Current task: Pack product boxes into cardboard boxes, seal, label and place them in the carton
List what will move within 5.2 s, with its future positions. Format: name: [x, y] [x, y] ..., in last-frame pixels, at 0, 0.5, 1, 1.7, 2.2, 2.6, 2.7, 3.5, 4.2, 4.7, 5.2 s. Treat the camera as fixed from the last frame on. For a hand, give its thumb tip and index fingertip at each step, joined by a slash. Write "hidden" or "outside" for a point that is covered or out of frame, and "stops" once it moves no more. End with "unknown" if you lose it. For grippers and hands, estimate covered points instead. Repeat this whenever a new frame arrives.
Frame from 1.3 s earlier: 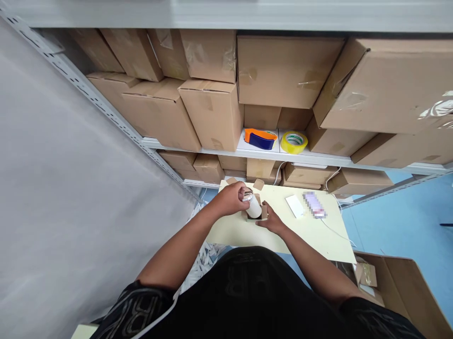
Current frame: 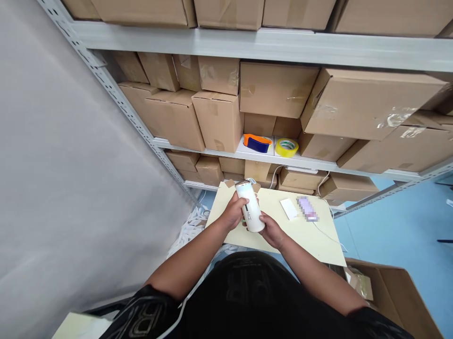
white cylindrical tumbler: [250, 206] [266, 210] [254, 209] [268, 198] [254, 200] [254, 207] [253, 207] [254, 206] [255, 206] hidden hidden
green and white product box: [244, 221] hidden hidden [249, 208] [249, 209] [252, 209] [253, 209] [255, 209] stops
right hand: [259, 215]/[252, 213] [275, 223]/[267, 215] [262, 215]/[266, 201] [280, 186]/[287, 183] [255, 198]/[263, 187] [249, 210]/[253, 199] [249, 212]/[254, 199] [258, 207]/[260, 209] [254, 205]/[259, 207] [261, 206]/[260, 202] [258, 208]/[259, 202]

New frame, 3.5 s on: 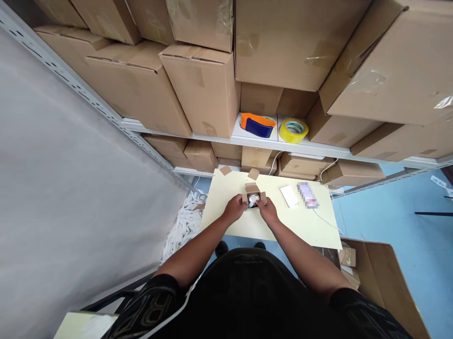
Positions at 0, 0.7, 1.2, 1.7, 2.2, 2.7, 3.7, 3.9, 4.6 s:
green and white product box: [253, 200] [254, 200] [255, 199] [255, 198] [254, 200] [254, 199] [232, 182] [228, 175] [230, 178]
left hand: [246, 203]/[247, 202] [248, 204]/[248, 202] [251, 201]/[253, 197] [249, 201]/[251, 187] [252, 206]/[255, 204] [250, 210]/[255, 207] [231, 192]/[228, 180] [228, 186]/[225, 174] [204, 216]/[205, 214]
right hand: [258, 200]/[259, 202] [253, 199]/[259, 199] [261, 201]/[260, 195] [257, 202]/[258, 195] [258, 206]/[259, 198] [259, 204]/[259, 198] [235, 194]/[234, 180] [230, 188]/[229, 175] [261, 135]/[263, 129]

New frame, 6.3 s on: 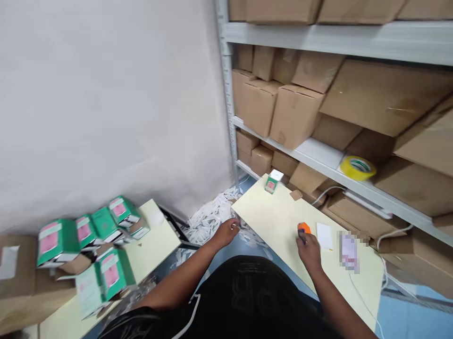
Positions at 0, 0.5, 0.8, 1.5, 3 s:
left hand: [239, 227]/[240, 224] [177, 249]/[181, 244] [154, 254]/[158, 250] outside outside
right hand: [298, 237]/[298, 235] [233, 226]/[237, 223] [200, 217]/[205, 215] [115, 283]/[124, 279] outside

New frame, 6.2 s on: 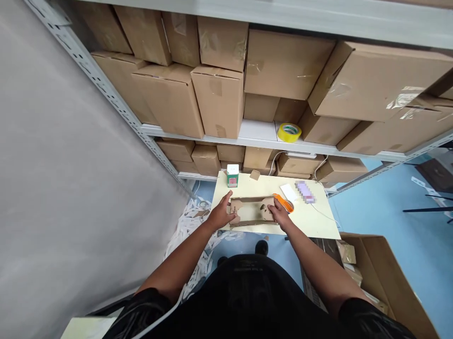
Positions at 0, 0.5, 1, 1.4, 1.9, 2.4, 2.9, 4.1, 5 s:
orange and blue tape dispenser: [284, 202] [284, 202] [284, 202] [279, 202] [286, 193] [247, 195] [256, 195] [270, 195] [283, 211]
long brown cardboard shipping box: [252, 211] [257, 199] [253, 201] [252, 199] [253, 199] [248, 203] [250, 203] [252, 195] [253, 194]
left hand: [235, 213]/[232, 192] [240, 203]/[239, 194] [237, 196]/[237, 194] [237, 197]/[239, 194] [238, 199]/[241, 197] [232, 190]/[237, 197] [222, 193]/[226, 199] [243, 211]/[241, 189] [242, 212]/[239, 188]
right hand: [269, 204]/[268, 197] [274, 192]/[268, 188] [275, 198]/[272, 195] [278, 209]/[280, 206] [288, 194]/[288, 201] [248, 193]/[254, 197] [254, 191]/[262, 196] [272, 194]/[281, 195] [282, 204]/[286, 212]

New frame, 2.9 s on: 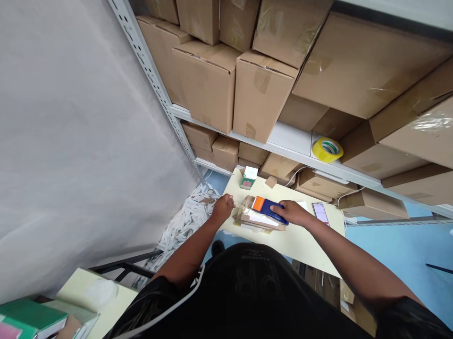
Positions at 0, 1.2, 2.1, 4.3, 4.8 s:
orange and blue tape dispenser: [270, 210] [284, 213] [292, 231] [295, 228] [295, 228]
long brown cardboard shipping box: [260, 218] [264, 209] [266, 208] [263, 217] [262, 222]
left hand: [234, 197]/[235, 204] [250, 221]/[254, 196] [249, 222]/[252, 196] [250, 216]/[247, 205] [244, 217]/[244, 212]
right hand: [269, 207]/[276, 213] [287, 214]/[295, 217] [293, 224]/[295, 233] unknown

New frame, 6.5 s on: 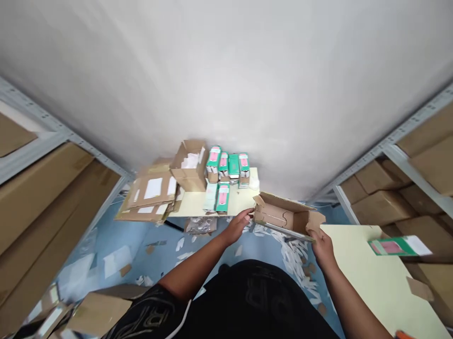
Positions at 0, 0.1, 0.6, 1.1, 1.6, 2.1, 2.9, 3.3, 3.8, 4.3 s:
long brown cardboard shipping box: [286, 218] [273, 211] [226, 194] [211, 187] [203, 186] [195, 187] [235, 194] [313, 245] [365, 256] [386, 260]
bunch of white paper filler: hidden hidden hidden hidden [190, 161] [176, 147] [232, 194] [308, 243] [363, 256] [382, 256]
left hand: [249, 215]/[255, 210] [229, 210]/[237, 210] [178, 179]/[181, 178] [187, 163]/[187, 158] [187, 160]/[189, 159] [166, 147]/[170, 148] [217, 177]/[223, 170] [293, 221]/[300, 208] [348, 232]/[358, 225] [386, 235]/[381, 226]
right hand: [308, 229]/[307, 230] [293, 221]/[293, 225] [246, 196]/[248, 201] [229, 182]/[231, 188] [216, 189]/[217, 196] [209, 191]/[209, 196] [252, 214]/[250, 219] [337, 278]/[328, 275] [387, 291]/[380, 289] unknown

